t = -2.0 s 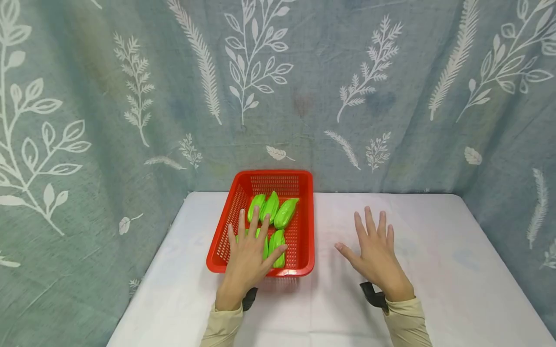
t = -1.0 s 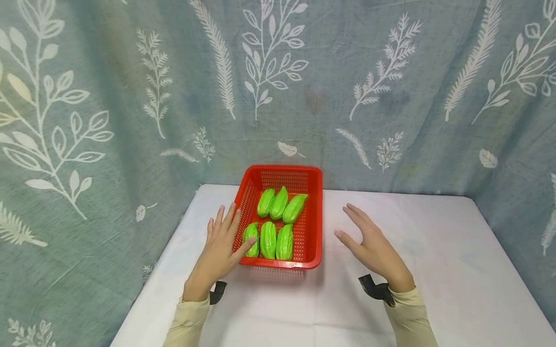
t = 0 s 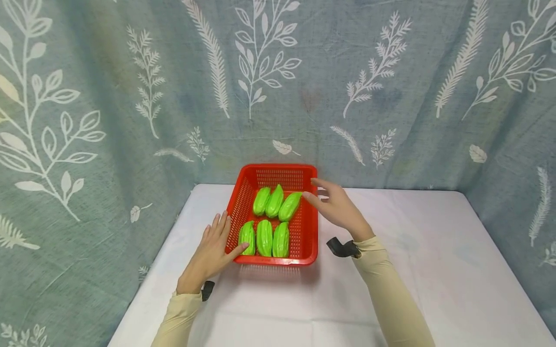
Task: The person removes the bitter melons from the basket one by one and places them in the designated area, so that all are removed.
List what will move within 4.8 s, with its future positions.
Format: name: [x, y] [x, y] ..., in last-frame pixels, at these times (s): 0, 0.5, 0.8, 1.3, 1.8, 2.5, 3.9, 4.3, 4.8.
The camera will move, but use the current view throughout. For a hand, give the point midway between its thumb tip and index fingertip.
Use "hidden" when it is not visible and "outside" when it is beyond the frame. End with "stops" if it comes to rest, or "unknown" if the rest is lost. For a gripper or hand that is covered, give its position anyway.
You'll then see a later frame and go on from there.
green bitter melon: [289, 206] [289, 206] [289, 206] [289, 206] [289, 206] [287, 208] [286, 204] [285, 201] [283, 195]
right hand: [297, 186] [285, 183] [283, 184] [278, 194] [276, 204] [277, 207] [278, 200] [275, 197] [275, 190]

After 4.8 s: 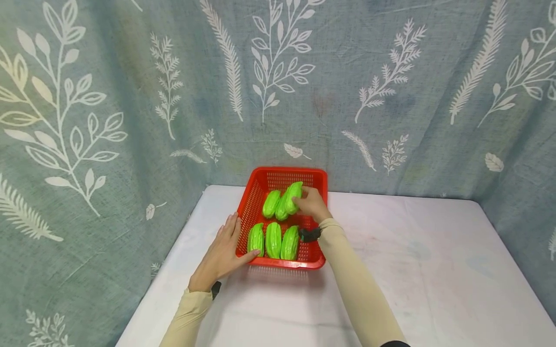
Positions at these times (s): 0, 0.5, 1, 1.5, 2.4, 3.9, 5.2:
green bitter melon: [294, 198] [295, 195] [300, 192] [305, 190] [333, 194] [343, 220] [337, 224]
right hand: [285, 193] [287, 190] [292, 188] [301, 187] [328, 190] [338, 218] [331, 222]

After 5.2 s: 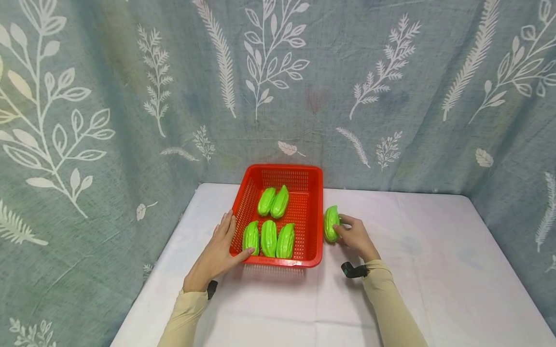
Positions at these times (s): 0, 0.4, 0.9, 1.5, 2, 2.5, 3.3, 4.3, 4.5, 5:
right hand: [325, 220] [328, 219] [332, 210] [319, 191] [299, 187] [288, 188] [283, 188] [278, 196] [277, 198] [273, 206]

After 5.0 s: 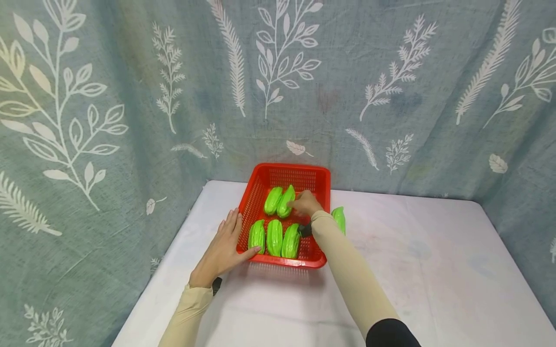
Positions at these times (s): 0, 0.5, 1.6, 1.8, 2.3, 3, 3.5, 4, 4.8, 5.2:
green bitter melon: [286, 201] [286, 202] [286, 201] [286, 201] [287, 202] [287, 200] [289, 194] [291, 193] [310, 192] [325, 192]
right hand: [280, 205] [280, 205] [280, 199] [279, 201] [280, 200] [282, 198] [283, 194] [286, 193] [307, 193] [322, 194]

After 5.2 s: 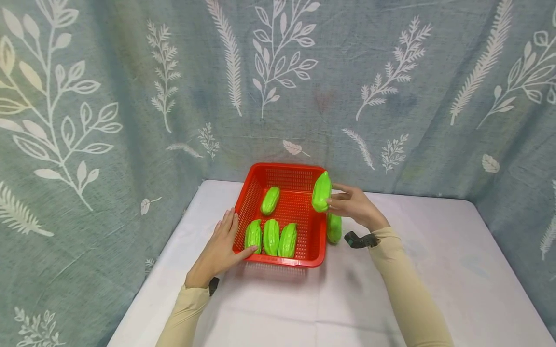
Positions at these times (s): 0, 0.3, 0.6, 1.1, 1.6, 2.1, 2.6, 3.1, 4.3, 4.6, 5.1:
green bitter melon: [321, 192] [333, 194] [341, 196] [350, 201] [356, 207] [359, 215] [358, 220] [355, 223] [350, 226] stops
right hand: [319, 193] [328, 195] [336, 197] [346, 202] [351, 208] [354, 214] [353, 219] [350, 222] [345, 225] stops

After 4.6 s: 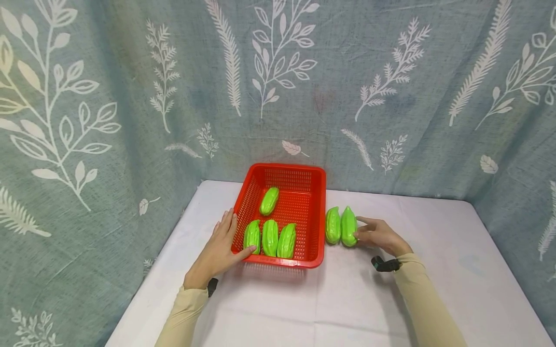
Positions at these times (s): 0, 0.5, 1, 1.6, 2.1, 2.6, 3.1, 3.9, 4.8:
right hand: [344, 226] [345, 225] [348, 225] [353, 216] [343, 208] [327, 199] [307, 195] [278, 192] [269, 193]

